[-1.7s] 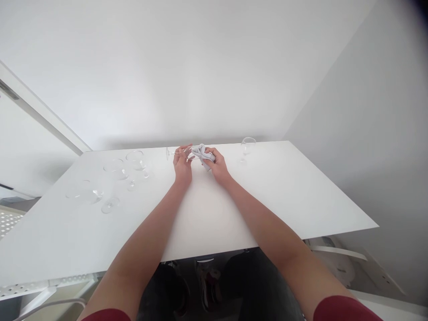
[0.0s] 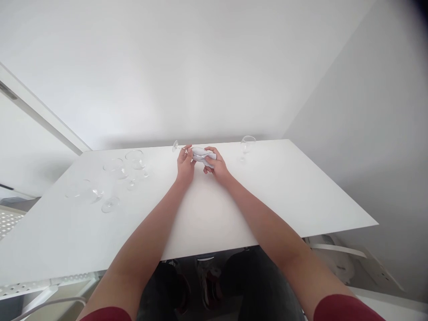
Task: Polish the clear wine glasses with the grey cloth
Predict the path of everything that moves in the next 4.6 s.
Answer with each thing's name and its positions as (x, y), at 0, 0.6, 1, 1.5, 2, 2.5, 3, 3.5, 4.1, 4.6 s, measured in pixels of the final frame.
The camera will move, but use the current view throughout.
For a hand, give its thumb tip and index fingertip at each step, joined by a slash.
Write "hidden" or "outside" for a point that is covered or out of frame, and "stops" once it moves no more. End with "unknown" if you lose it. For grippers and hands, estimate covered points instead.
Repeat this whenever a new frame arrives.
grey cloth: (205, 157) (206, 156) (207, 154) (208, 154) (212, 154) (217, 153) (221, 153) (220, 149) (209, 148) (207, 146)
clear wine glass: (193, 152) (195, 150) (196, 148) (197, 148) (202, 151) (207, 153) (218, 159) (212, 154) (199, 151) (191, 149)
left hand: (190, 149)/(193, 148) (195, 151)/(194, 147) (197, 151)/(196, 145) (198, 152)/(196, 142) (205, 155)/(204, 146) (198, 152)/(204, 150) (216, 172)/(215, 169) (211, 163)/(203, 156) (199, 153)/(199, 148) (192, 151)/(193, 145)
right hand: (205, 156)/(207, 151) (208, 154)/(207, 151) (209, 153)/(208, 149) (210, 153)/(210, 148) (215, 151)/(215, 148) (220, 147)/(221, 147) (225, 145)/(226, 146) (228, 145)/(225, 147) (217, 145)/(211, 147) (221, 146)/(216, 148)

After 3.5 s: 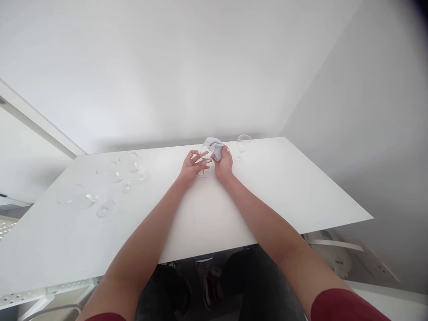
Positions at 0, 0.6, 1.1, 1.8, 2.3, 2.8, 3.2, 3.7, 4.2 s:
grey cloth: (216, 149) (205, 148) (203, 146) (206, 152) (208, 157) (211, 149) (208, 151) (215, 152) (207, 153)
clear wine glass: (208, 154) (195, 151) (187, 149) (195, 152) (204, 157) (210, 158) (208, 157) (211, 157) (206, 157)
left hand: (207, 163)/(199, 156) (194, 153)/(195, 148) (187, 151)/(188, 145) (196, 153)/(193, 146) (206, 159)/(198, 157) (212, 165)/(209, 164) (208, 163)/(207, 162) (210, 167)/(207, 165) (207, 165)/(205, 162)
right hand: (224, 144)/(221, 147) (213, 145)/(207, 147) (217, 146)/(212, 147) (220, 143)/(210, 148) (211, 148)/(207, 151) (220, 146)/(219, 144) (210, 149)/(215, 144) (218, 147)/(219, 145) (201, 155)/(205, 153)

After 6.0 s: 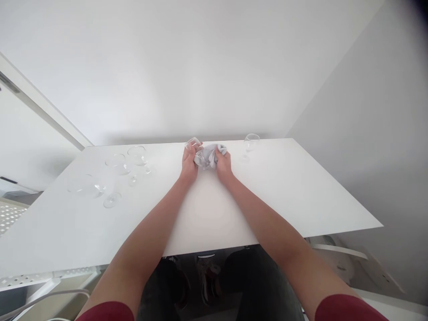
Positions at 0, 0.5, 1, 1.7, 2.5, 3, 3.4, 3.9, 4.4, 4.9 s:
grey cloth: (209, 156) (206, 159) (206, 167) (205, 166) (202, 147) (196, 179) (197, 185) (207, 180) (205, 178) (203, 176)
clear wine glass: (196, 151) (186, 149) (200, 149) (192, 148) (197, 153) (193, 149) (203, 151) (231, 146) (235, 146) (238, 146)
left hand: (191, 145)/(196, 143) (182, 144)/(183, 141) (204, 152)/(197, 139) (187, 144)/(193, 141) (195, 146)/(203, 153) (193, 146)/(193, 143) (207, 151)/(200, 144) (204, 150)/(204, 150) (202, 149)/(204, 158) (195, 147)/(198, 155)
right hand: (217, 146)/(215, 151) (210, 149)/(205, 151) (200, 162)/(201, 163) (201, 159)/(203, 162) (201, 158)/(198, 160) (195, 171)/(190, 165) (200, 174)/(198, 168) (213, 172)/(217, 166) unknown

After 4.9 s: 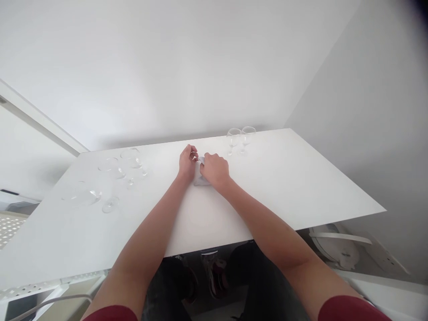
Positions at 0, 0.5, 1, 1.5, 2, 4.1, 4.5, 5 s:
grey cloth: (201, 174) (139, 171) (193, 158) (194, 167) (196, 163) hidden (195, 155) (195, 155)
clear wine glass: (134, 160) (131, 161) (186, 139) (179, 146) (180, 149) (183, 145) stops
left hand: (189, 145)/(194, 152) (176, 147)/(182, 151) (174, 142)/(191, 141) (171, 143)/(182, 144) (170, 144)/(184, 146) (182, 141)/(189, 145) (179, 140)/(187, 140) (182, 141)/(188, 140)
right hand: (204, 163)/(205, 163) (142, 172)/(133, 155) (193, 140)/(193, 140) (201, 145)/(199, 146) (209, 140)/(206, 146) unknown

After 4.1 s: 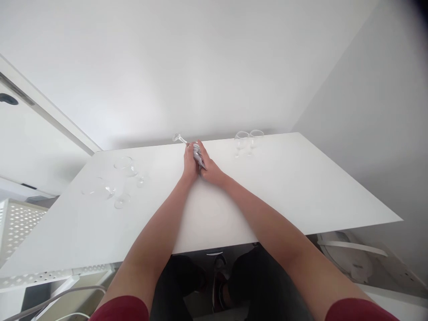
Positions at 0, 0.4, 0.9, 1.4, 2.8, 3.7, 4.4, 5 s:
grey cloth: hidden (203, 156) (203, 157) (205, 154) (206, 158) (216, 151) (210, 145) (214, 144)
clear wine glass: (191, 146) (194, 146) (194, 148) (197, 144) (197, 148) (210, 153) (205, 150) (210, 148)
left hand: (191, 143)/(197, 147) (189, 142)/(196, 142) (191, 142)/(196, 142) (194, 143)/(197, 141) (198, 145)/(199, 143) (195, 143)/(210, 142) (206, 152)/(199, 137) (205, 150)/(206, 144)

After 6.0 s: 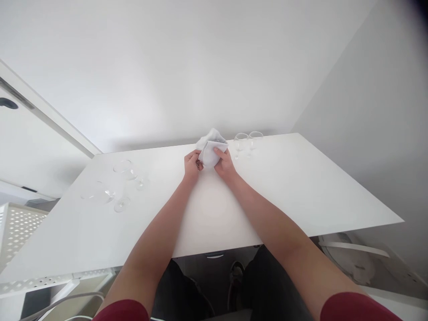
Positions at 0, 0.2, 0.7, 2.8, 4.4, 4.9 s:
grey cloth: (211, 148) (214, 152) (211, 152) (208, 154) (200, 163) (200, 164)
clear wine glass: (206, 153) (209, 156) (207, 156) (212, 144) (194, 151) (196, 152)
right hand: (214, 148)/(216, 144) (215, 148)/(219, 148) (207, 153)/(213, 145) (210, 146)/(208, 149) (198, 156)/(198, 158) (196, 159)/(196, 158)

